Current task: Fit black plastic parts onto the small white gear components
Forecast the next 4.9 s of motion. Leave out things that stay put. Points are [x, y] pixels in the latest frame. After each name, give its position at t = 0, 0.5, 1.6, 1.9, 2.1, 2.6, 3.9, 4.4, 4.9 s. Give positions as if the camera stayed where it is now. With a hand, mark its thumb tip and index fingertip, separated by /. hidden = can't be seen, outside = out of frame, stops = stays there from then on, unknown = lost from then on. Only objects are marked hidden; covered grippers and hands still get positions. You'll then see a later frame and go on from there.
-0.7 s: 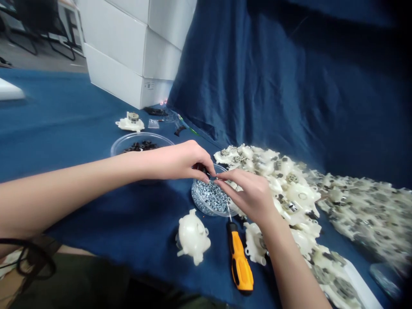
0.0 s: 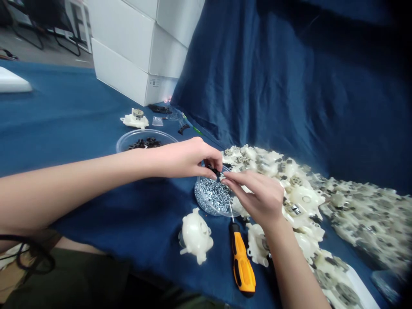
small silver screw: [221, 175] [222, 173] [224, 173] [239, 162] hidden hidden hidden hidden hidden
left hand: [215, 178]/[220, 176] [217, 177]/[221, 177] [215, 176]/[223, 176] [213, 184]/[216, 184] [216, 181]/[215, 179] [214, 171]/[213, 166] [216, 143]/[211, 141] [216, 128]/[212, 125] [188, 132]/[188, 131]
right hand: [227, 181]/[223, 176] [231, 180]/[223, 175] [230, 178]/[227, 174] [240, 167]/[240, 162] [244, 164]/[246, 161] [246, 161]/[245, 164] [233, 167]/[234, 172] [227, 172]/[228, 176] [221, 178]/[223, 182]

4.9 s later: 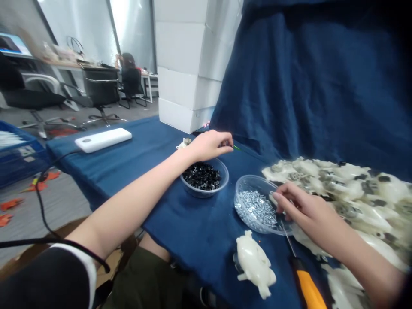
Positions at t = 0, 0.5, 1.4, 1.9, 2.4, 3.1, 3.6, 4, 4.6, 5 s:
left hand: [232, 150]/[231, 148] [225, 175]/[221, 175] [219, 168]/[222, 173] [198, 184]/[195, 184] [208, 171]/[200, 167] [212, 169]/[205, 166] [216, 176]/[209, 171] [217, 173]/[211, 169] [214, 163]/[211, 162] [219, 161]/[213, 160]

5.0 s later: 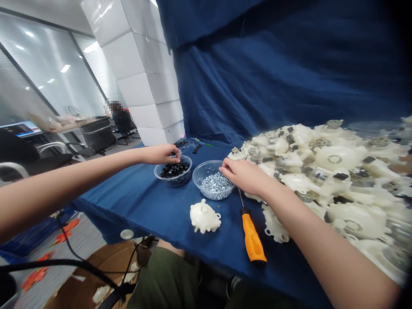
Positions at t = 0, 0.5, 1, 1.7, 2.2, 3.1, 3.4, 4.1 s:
small black plastic part: [174, 155] hidden hidden hidden hidden [222, 152] [219, 156] [197, 147]
left hand: [180, 162]/[178, 163] [176, 162]/[175, 164] [178, 160]/[176, 163] [187, 152]/[181, 163] [200, 151]/[194, 164] [220, 145]/[216, 157] [214, 149]/[210, 161] [196, 148]/[202, 154]
right hand: [222, 168]/[226, 173] [222, 168]/[226, 173] [222, 168]/[226, 173] [223, 165]/[226, 169] [229, 167]/[222, 166] [222, 157]/[225, 157] [219, 159]/[222, 158] [188, 138]/[209, 156]

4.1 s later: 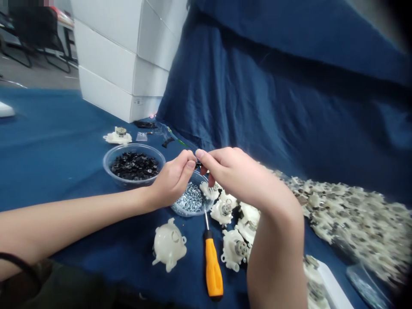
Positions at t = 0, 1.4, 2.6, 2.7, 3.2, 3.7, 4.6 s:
small black plastic part: [198, 164] [200, 173] [195, 169] stops
left hand: [192, 162]/[194, 170] [196, 176]/[196, 174] [191, 172]/[192, 173] [192, 171]/[192, 174] [190, 171]/[191, 173] [189, 171]/[192, 172] [190, 164]/[188, 181]
right hand: [198, 153]/[212, 183] [202, 179]/[204, 181] [200, 170]/[191, 167] [200, 171]/[193, 170] [193, 168]/[198, 176] [199, 174]/[201, 176] [200, 174]/[206, 177]

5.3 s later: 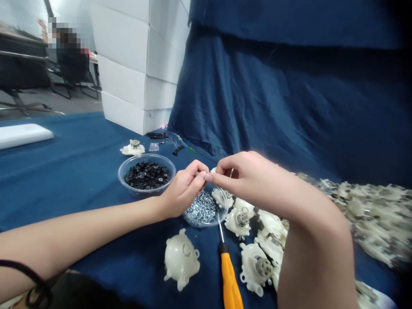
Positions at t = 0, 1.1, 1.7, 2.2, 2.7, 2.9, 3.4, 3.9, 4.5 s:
small black plastic part: hidden [212, 176] [211, 174] [220, 173] [216, 172] [215, 174] [213, 177] stops
left hand: [206, 175]/[205, 180] [205, 173]/[204, 186] [208, 171]/[204, 186] [207, 172]/[203, 188] [210, 174]/[211, 172] [210, 175]/[210, 174] [210, 176]/[214, 176] [211, 178]/[216, 177] [212, 177]/[220, 173]
right hand: [208, 178]/[225, 190] [210, 183]/[225, 189] [212, 181]/[221, 190] [220, 179]/[220, 181] [222, 173]/[232, 191] [223, 177]/[231, 194] [218, 180]/[230, 196] [218, 180]/[232, 196] [219, 177]/[233, 193]

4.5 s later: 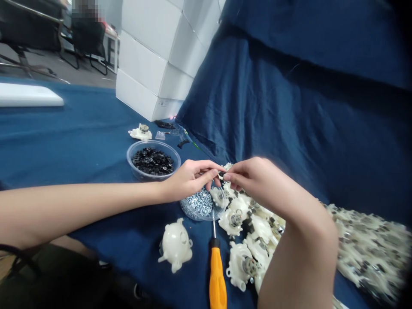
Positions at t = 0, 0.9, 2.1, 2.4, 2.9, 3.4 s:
left hand: [219, 173]/[226, 171] [223, 176]/[218, 175] [223, 175]/[221, 173] [223, 180]/[220, 177] [224, 185]/[221, 181] [225, 181]/[222, 177]
right hand: [226, 174]/[236, 192] [225, 171]/[226, 180] [222, 179]/[225, 179] [222, 179]/[226, 182] stops

